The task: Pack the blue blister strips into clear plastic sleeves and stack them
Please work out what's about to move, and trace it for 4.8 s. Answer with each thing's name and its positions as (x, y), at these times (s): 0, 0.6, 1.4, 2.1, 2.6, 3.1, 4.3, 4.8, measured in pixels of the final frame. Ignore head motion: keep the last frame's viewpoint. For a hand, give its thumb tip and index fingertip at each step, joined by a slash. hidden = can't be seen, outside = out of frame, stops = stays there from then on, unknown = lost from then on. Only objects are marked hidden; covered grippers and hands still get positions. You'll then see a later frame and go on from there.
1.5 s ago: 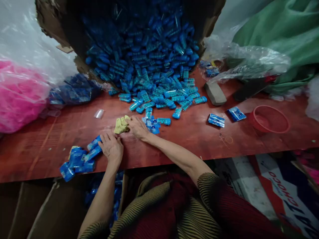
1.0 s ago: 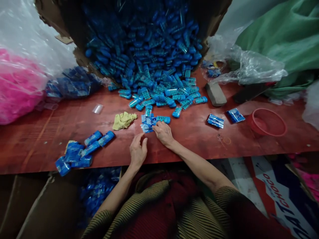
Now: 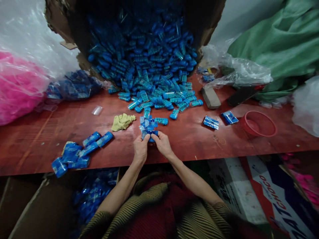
blue blister strip pack: (161, 121) (161, 121) (161, 121) (161, 121) (161, 121) (160, 121) (168, 132) (167, 136)
right hand: (152, 134)/(152, 138) (154, 132)/(155, 137) (159, 131)/(156, 126) (161, 138)/(156, 127) (159, 131)/(156, 123) (162, 126)/(159, 123) (170, 138)/(164, 131) (170, 142)/(164, 136)

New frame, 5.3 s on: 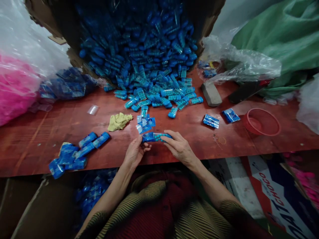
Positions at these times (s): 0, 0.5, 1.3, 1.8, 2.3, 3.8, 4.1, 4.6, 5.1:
blue blister strip pack: (162, 137) (159, 138) (159, 141) (159, 142) (158, 142) (157, 142) (155, 141) stops
blue printed plastic sleeve: (148, 137) (154, 138) (157, 139) (157, 139) (156, 139) (155, 141) stops
left hand: (143, 134)/(145, 140) (148, 134)/(148, 135) (155, 134)/(154, 133) (157, 140)/(157, 136) (158, 141)/(159, 140) (160, 143)/(162, 142) (158, 140)/(161, 141) (154, 138)/(161, 141) (156, 140)/(158, 141)
right hand: (166, 142)/(160, 138) (164, 144)/(158, 136) (159, 146)/(161, 139) (157, 150)/(159, 128) (157, 151)/(155, 132) (162, 147)/(156, 137) (159, 146)/(156, 137) (160, 144)/(155, 136) (159, 147)/(156, 138)

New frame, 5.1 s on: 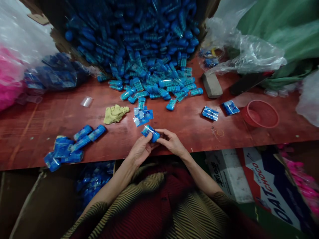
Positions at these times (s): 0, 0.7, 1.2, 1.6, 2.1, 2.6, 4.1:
blue blister strip pack: (152, 133) (150, 136) (91, 141) stops
blue printed plastic sleeve: (150, 133) (149, 136) (90, 140) stops
blue printed plastic sleeve: hidden hidden hidden hidden hidden (144, 120) (139, 125)
left hand: (154, 132)/(155, 134) (154, 138)/(157, 139) (81, 145)/(89, 142) (111, 130)/(104, 124) (137, 123)/(133, 114) (142, 126)/(142, 119) (140, 127)/(139, 129)
right hand: (156, 140)/(153, 131) (153, 144)/(150, 135) (140, 126)/(137, 121) (112, 114)/(112, 112) (148, 111)/(147, 107) (148, 122)/(148, 117) (143, 119)/(144, 126)

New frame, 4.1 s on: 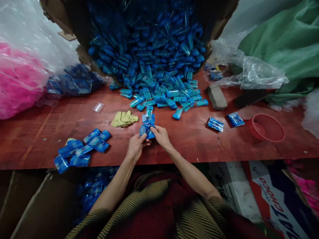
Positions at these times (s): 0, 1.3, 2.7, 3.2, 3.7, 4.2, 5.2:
blue blister strip pack: (177, 114) (177, 114) (177, 114) (179, 114) (179, 118) (181, 119) (170, 135)
blue printed plastic sleeve: (147, 132) (149, 131) (157, 135) (157, 135) (156, 136) (157, 136) (153, 135)
left hand: (149, 134)/(147, 136) (152, 128)/(149, 131) (158, 133)/(155, 135) (153, 132)/(152, 136) (152, 133)/(151, 138) (158, 134)/(157, 139) (151, 134)/(153, 141)
right hand: (152, 127)/(151, 133) (160, 123)/(156, 120) (159, 128)/(161, 134) (171, 117)/(172, 116) (178, 126)/(177, 120) (160, 132)/(154, 134) (168, 140)/(164, 131)

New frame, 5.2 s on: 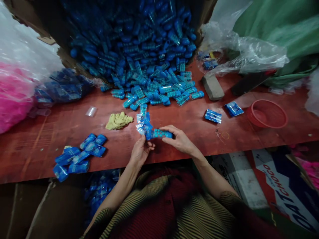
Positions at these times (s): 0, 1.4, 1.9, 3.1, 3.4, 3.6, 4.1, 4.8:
blue blister strip pack: (163, 134) (159, 138) (156, 138) (171, 128) (169, 128) (169, 128) (170, 137) (169, 136)
left hand: (146, 133)/(149, 140) (150, 134)/(150, 136) (148, 133)/(149, 132) (152, 133)/(153, 135) stops
right hand: (163, 138)/(158, 130) (159, 142)/(153, 134) (160, 142)/(154, 134) (162, 131)/(155, 132) (169, 131)/(167, 124) (168, 131)/(167, 124) (169, 140)/(165, 131) (168, 141)/(165, 131)

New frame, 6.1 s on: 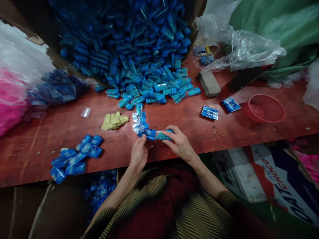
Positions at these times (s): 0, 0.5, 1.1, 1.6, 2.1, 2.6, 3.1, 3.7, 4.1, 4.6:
blue blister strip pack: (164, 135) (163, 137) (155, 138) (155, 140) (152, 138) (151, 140) (152, 139) (115, 143) hidden hidden
blue printed plastic sleeve: (148, 134) (147, 134) (148, 135) (149, 135) (149, 135) (149, 137) (151, 137) (114, 142) hidden hidden
left hand: (146, 134)/(149, 137) (146, 134)/(148, 137) (149, 132)/(149, 134) (150, 132)/(150, 135) (153, 136)/(153, 133) (150, 141)/(157, 138) (155, 140)/(162, 140) (111, 142)/(124, 140) (118, 143)/(113, 135) (108, 144)/(101, 136)
right hand: (165, 140)/(160, 132) (162, 140)/(160, 132) (156, 144)/(151, 135) (156, 144)/(156, 135) (154, 145)/(155, 128) (152, 155)/(149, 126) (154, 146)/(154, 131) (155, 141)/(151, 134) (120, 133)/(116, 129) (124, 129)/(121, 124)

